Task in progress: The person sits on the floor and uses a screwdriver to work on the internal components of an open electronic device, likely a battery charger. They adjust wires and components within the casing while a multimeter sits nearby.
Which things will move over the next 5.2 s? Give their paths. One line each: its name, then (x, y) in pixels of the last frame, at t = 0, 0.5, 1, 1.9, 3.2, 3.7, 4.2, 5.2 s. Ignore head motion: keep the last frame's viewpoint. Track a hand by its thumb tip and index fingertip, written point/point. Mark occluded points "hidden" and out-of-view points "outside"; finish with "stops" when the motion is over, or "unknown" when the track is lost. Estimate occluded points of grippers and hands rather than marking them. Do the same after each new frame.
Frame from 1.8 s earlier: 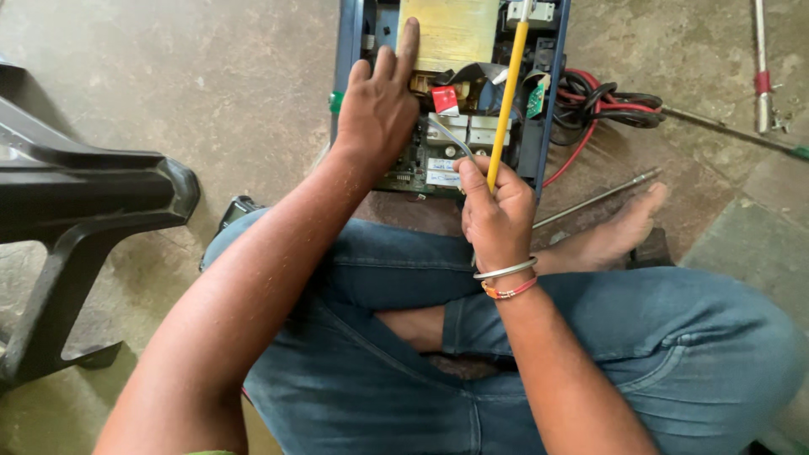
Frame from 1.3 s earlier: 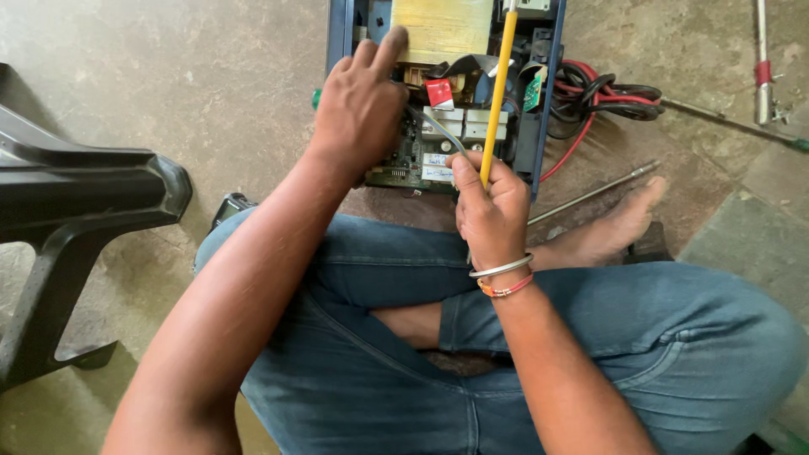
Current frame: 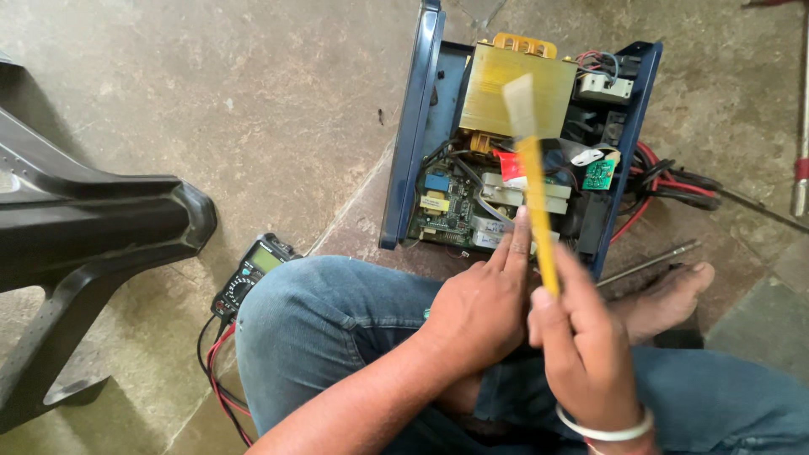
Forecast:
yellow screwdriver shaft: (535, 190) (500, 229) (505, 234) (480, 205) (511, 212) (493, 214) (503, 213) (509, 189)
green screwdriver handle: (427, 312) (416, 323) (415, 305) (413, 265) (413, 265) (413, 265) (413, 265) hidden
grey internal wires: (480, 196) (480, 217) (467, 164) (463, 150) (458, 144) (457, 142) (455, 145) (462, 154)
left hand: (526, 294)/(514, 214) (512, 311)/(499, 249) (454, 192)/(452, 154) (445, 157)/(453, 132) (446, 162)/(451, 141) (443, 161)/(450, 139) (443, 161)/(451, 141) (448, 170)/(447, 146)
right hand: (541, 296)/(548, 240) (526, 297)/(517, 238) (524, 286)/(517, 237) (495, 261)/(493, 223) (535, 256)/(519, 212) (513, 270)/(504, 227) (530, 252)/(512, 218) (544, 208)/(521, 190)

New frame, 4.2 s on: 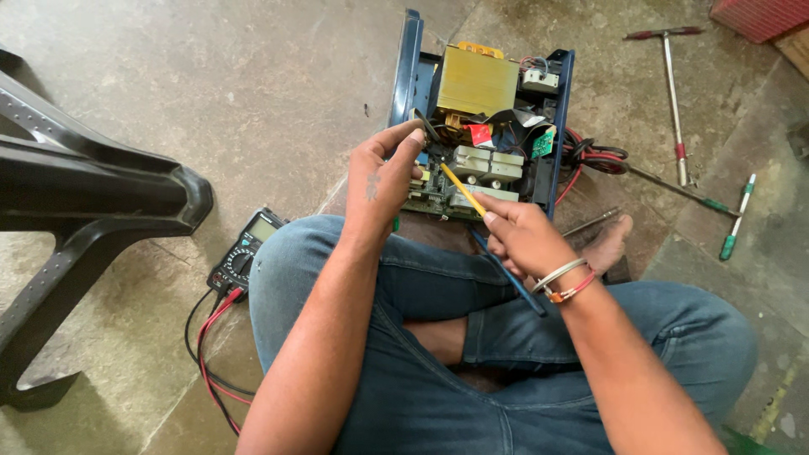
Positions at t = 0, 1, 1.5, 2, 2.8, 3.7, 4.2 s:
yellow screwdriver shaft: (464, 191) (468, 170) (462, 175) (463, 190) (455, 208) (464, 227) (630, 219)
grey internal wires: (427, 126) (433, 133) (435, 137) (429, 133) (436, 145) (436, 145) (428, 141)
left hand: (419, 136)/(423, 126) (424, 143)/(420, 129) (423, 143)/(418, 130) (426, 151)/(413, 133) (426, 159)/(415, 142) (429, 160)/(419, 144) (419, 177)/(408, 151)
right hand: (488, 220)/(471, 196) (497, 182)/(477, 172) (484, 192)/(471, 179) (481, 217)/(470, 195) (471, 236)/(461, 211) (473, 264)/(467, 231) (653, 282)/(633, 262)

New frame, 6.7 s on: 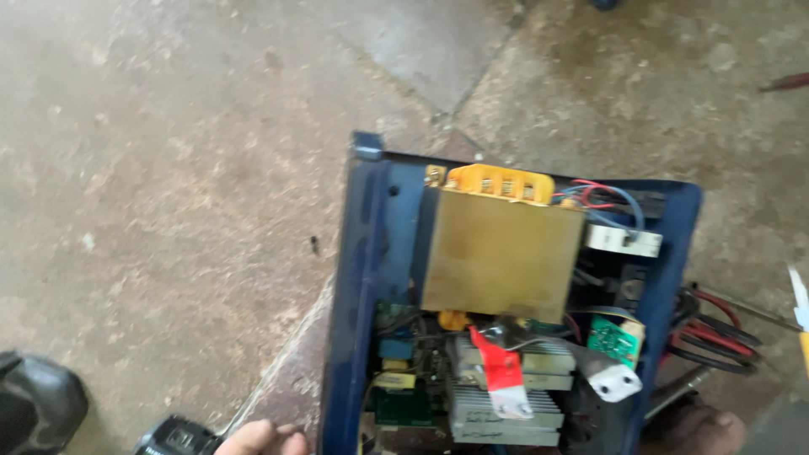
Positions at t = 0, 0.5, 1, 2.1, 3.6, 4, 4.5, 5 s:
yellow screwdriver shaft: (801, 322) (776, 398) (776, 389) hidden (384, 416) (352, 416) (320, 433) (293, 430)
green screwdriver handle: hidden hidden hidden (273, 191) (263, 191) (254, 174) (207, 199) (227, 311)
black multimeter with leads: (180, 439) (180, 439) (180, 439) (180, 439) (180, 439) (180, 439) (180, 439) (169, 420)
right hand: (675, 416)/(648, 395) (695, 432)/(663, 404) (745, 454)/(703, 411) (716, 369)/(737, 324) outside outside outside/(334, 440) outside

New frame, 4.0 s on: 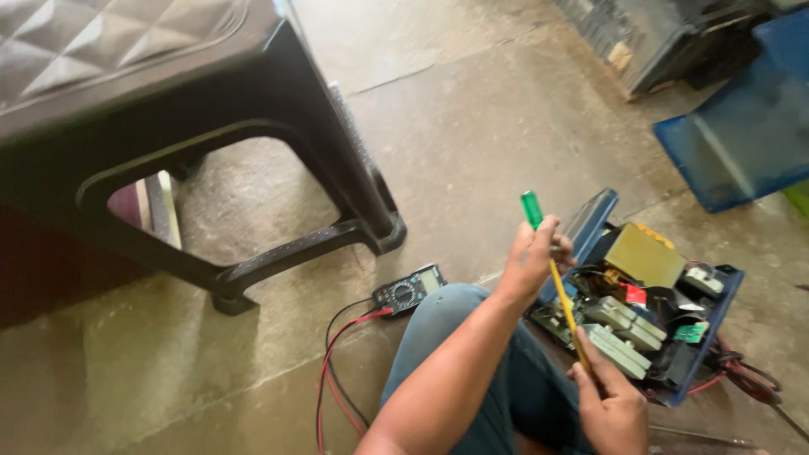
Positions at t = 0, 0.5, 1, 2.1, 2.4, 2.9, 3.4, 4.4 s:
yellow screwdriver shaft: (565, 303) (553, 297) (531, 297) (566, 326) (566, 326) (566, 326) (548, 310) (596, 315)
green screwdriver handle: (533, 211) (531, 202) (488, 255) (492, 255) (492, 255) (492, 255) (516, 238) (678, 331)
black multimeter with leads: (410, 291) (410, 291) (439, 282) (381, 275) (376, 301) (395, 306) (425, 313) (425, 313)
left hand: (547, 218)/(551, 222) (548, 233)/(535, 221) (442, 303)/(432, 260) (406, 305)/(374, 271) (394, 325)/(371, 289) (482, 240)/(461, 257) (515, 232)/(511, 230) (600, 307)/(616, 300)
right hand: (578, 370)/(584, 334) (553, 336)/(559, 302) (572, 349)/(562, 328) (626, 403)/(629, 381) outside/(691, 441) (649, 438)/(648, 420) (672, 434)/(670, 408) (652, 327)/(661, 321)

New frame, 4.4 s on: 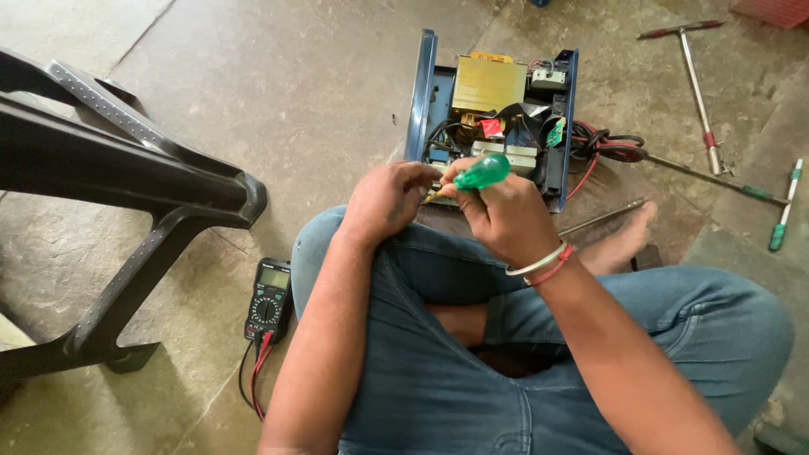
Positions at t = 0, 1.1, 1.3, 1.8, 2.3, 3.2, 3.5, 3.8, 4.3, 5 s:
yellow screwdriver shaft: (434, 196) (433, 181) (433, 182) (434, 177) (431, 178) (428, 173) (419, 176) (415, 173) (421, 165) (419, 164)
green screwdriver handle: (483, 173) (474, 159) (475, 155) (462, 159) (464, 157) (448, 141) (441, 142) (434, 142) (442, 126) (431, 136)
left hand: (423, 190)/(434, 174) (426, 191)/(429, 177) (426, 192)/(430, 180) (427, 192)/(427, 182) (428, 192)/(428, 181) (421, 184)/(420, 179) (419, 184)/(421, 176) (423, 179)/(419, 168) (432, 172)/(425, 152) (418, 165)/(408, 162)
right hand: (447, 188)/(451, 178) (436, 175)/(442, 167) (436, 173)/(442, 164) (434, 178)/(439, 165) (434, 177)/(440, 164) (446, 97)/(429, 133) (424, 107)/(424, 137) (452, 86)/(411, 129) (422, 135)/(414, 116) (404, 176)/(416, 151)

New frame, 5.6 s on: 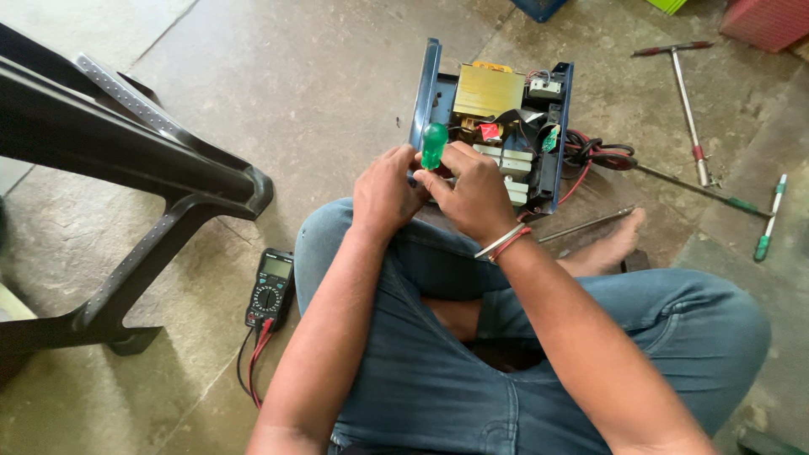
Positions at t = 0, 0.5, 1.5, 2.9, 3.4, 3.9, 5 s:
yellow screwdriver shaft: (432, 172) (435, 174) (515, 159) (570, 155) (559, 168) (499, 189) (490, 184)
green screwdriver handle: (434, 144) (449, 142) (627, 113) (685, 127) (640, 117) (527, 139) (520, 159)
left hand: (429, 179)/(420, 166) (433, 188)/(420, 186) (408, 198)/(409, 201) (404, 208)/(407, 212) (431, 221)/(417, 224) (430, 186)/(447, 193) (481, 203)/(482, 193)
right hand: (420, 173)/(424, 158) (439, 177)/(440, 166) (538, 151)/(534, 143) (593, 149)/(588, 143) (574, 160)/(571, 151) (505, 178)/(502, 168) (488, 186)/(491, 173)

